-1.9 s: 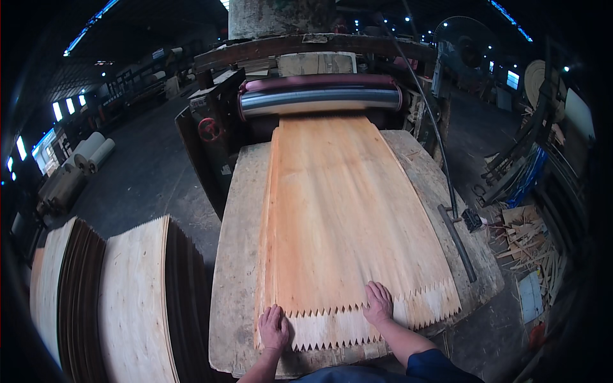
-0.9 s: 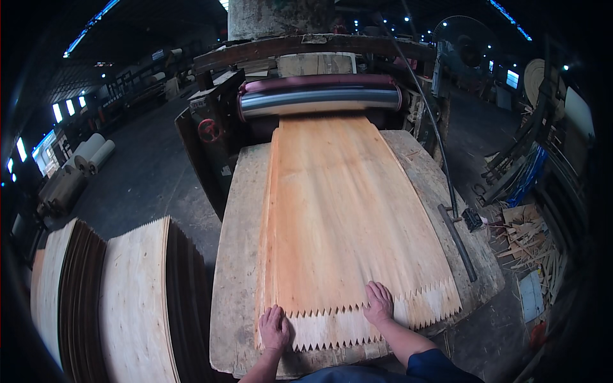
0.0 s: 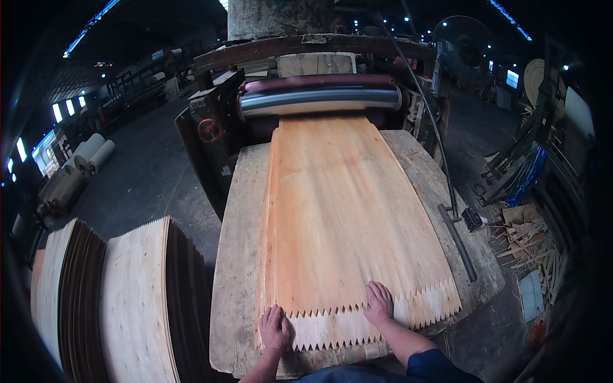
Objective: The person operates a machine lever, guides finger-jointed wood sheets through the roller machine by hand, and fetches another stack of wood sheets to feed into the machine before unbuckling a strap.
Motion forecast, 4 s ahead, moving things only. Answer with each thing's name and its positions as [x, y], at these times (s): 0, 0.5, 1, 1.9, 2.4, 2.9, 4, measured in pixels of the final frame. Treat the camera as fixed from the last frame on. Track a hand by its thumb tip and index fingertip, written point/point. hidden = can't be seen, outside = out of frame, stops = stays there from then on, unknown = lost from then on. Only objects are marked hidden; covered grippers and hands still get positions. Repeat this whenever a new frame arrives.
wood veneer sheet with serrated ends: [343, 204] [343, 204] [348, 203] [358, 200] [373, 208] [349, 207] [354, 219]

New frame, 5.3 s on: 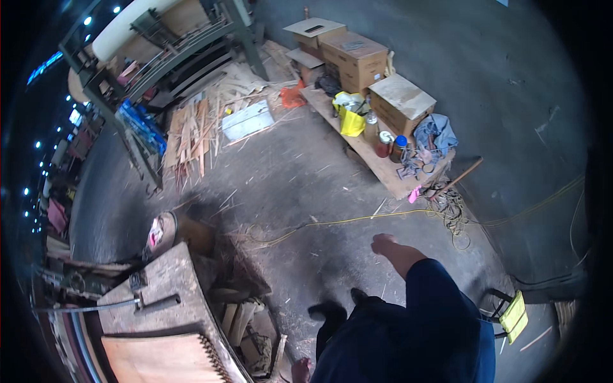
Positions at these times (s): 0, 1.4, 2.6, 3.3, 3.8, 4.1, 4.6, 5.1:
black waist pouch with buckle strap: hidden hidden [358, 291] [363, 278] [362, 285] [356, 285] stops
left hand: [308, 362]/[309, 360] [353, 249]/[354, 246] [368, 295]/[356, 294] [371, 281]/[362, 283] [370, 297]/[361, 297] [362, 299]/[353, 300] [361, 293]/[351, 291] [355, 288]/[351, 288]
right hand: [372, 247]/[375, 244] [363, 218]/[362, 218] [365, 280]/[350, 281] [365, 264]/[362, 261] [365, 270]/[359, 262] [359, 271]/[355, 263] [358, 279]/[350, 274] [360, 282]/[351, 275]

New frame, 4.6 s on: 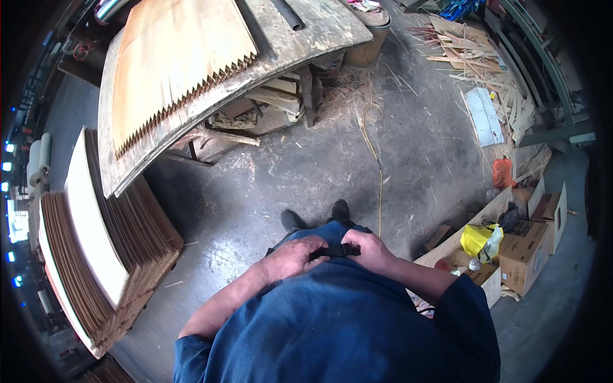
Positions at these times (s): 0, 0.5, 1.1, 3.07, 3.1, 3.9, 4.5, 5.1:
black waist pouch with buckle strap: [335, 251] [336, 250] [337, 247] [259, 244] [262, 247] hidden hidden hidden
left hand: [326, 261]/[327, 248] [334, 257]/[332, 249] [331, 256]/[330, 249] [269, 244]/[272, 255] [267, 248]/[272, 259] [253, 239]/[254, 235] [255, 242]/[255, 236] [276, 272]/[274, 266]
right hand: [340, 256]/[347, 246] [336, 257]/[345, 247] [337, 253]/[344, 244] [375, 234]/[377, 243] [377, 235]/[379, 244] unknown

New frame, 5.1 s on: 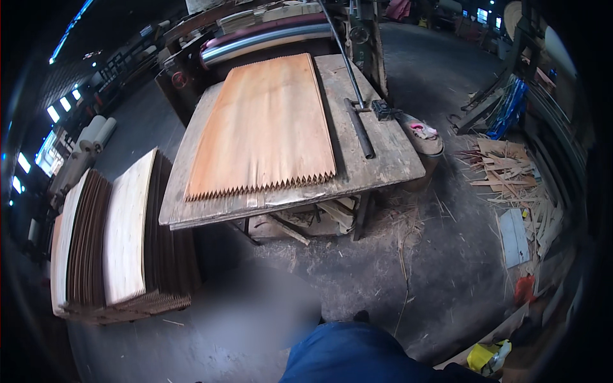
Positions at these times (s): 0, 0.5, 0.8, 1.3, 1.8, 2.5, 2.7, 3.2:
black waist pouch with buckle strap: hidden [283, 382] [209, 357] [140, 250] [163, 234] [162, 223] [170, 225] [172, 229]
left hand: [293, 350]/[291, 346] outside [187, 358]/[188, 357] [123, 227]/[129, 232] [151, 200]/[156, 201] [158, 202]/[159, 197] [157, 205]/[158, 197] [158, 208]/[158, 200]

